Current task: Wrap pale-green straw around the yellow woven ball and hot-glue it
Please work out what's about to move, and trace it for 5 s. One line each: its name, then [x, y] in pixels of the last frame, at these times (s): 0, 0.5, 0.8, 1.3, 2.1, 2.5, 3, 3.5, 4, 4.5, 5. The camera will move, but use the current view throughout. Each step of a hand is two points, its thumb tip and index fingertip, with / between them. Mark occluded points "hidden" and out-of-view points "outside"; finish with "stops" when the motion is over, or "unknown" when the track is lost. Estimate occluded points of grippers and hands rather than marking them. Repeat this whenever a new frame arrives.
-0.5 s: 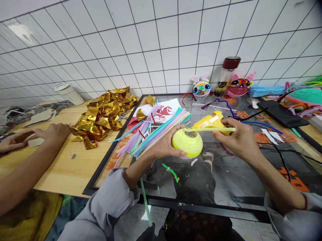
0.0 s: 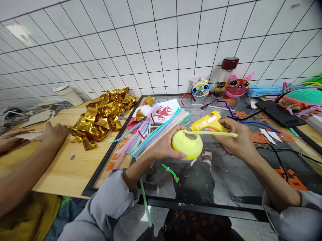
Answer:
pale-green straw: [210, 133] [209, 131] [205, 136] [212, 142] [194, 134] [196, 135] [197, 137] [198, 138] [198, 138] [196, 141] hidden
yellow hot glue gun: [209, 123] [212, 120] [231, 120] [226, 126] [229, 125] stops
left hand: [187, 159]/[187, 131] [186, 159]/[187, 131] [186, 158]/[185, 132] [185, 159]/[186, 131] [185, 161]/[189, 133] [185, 163]/[190, 135] [184, 164]/[190, 135] [184, 164]/[190, 136] [185, 165]/[190, 136] [187, 146]/[187, 139] [184, 147]/[187, 140]
right hand: [212, 133]/[217, 130] [213, 129]/[217, 126] [231, 126]/[235, 129] [228, 130]/[233, 131] [207, 142]/[196, 139] [207, 142]/[195, 143] [203, 144]/[194, 145] [204, 144]/[192, 146] [205, 144]/[190, 147] [198, 150]/[185, 148] [198, 151]/[187, 152]

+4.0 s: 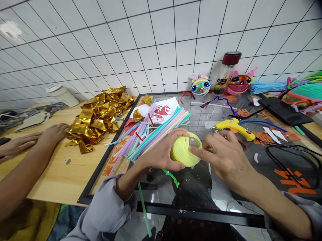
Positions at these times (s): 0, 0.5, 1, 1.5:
left hand: [186, 169]/[190, 138] [187, 150]/[187, 141] [184, 150]/[187, 142] [187, 155]/[188, 143]
right hand: [206, 147]/[191, 150] [200, 154]/[185, 152] [199, 156]/[187, 156] [198, 157]/[186, 157]

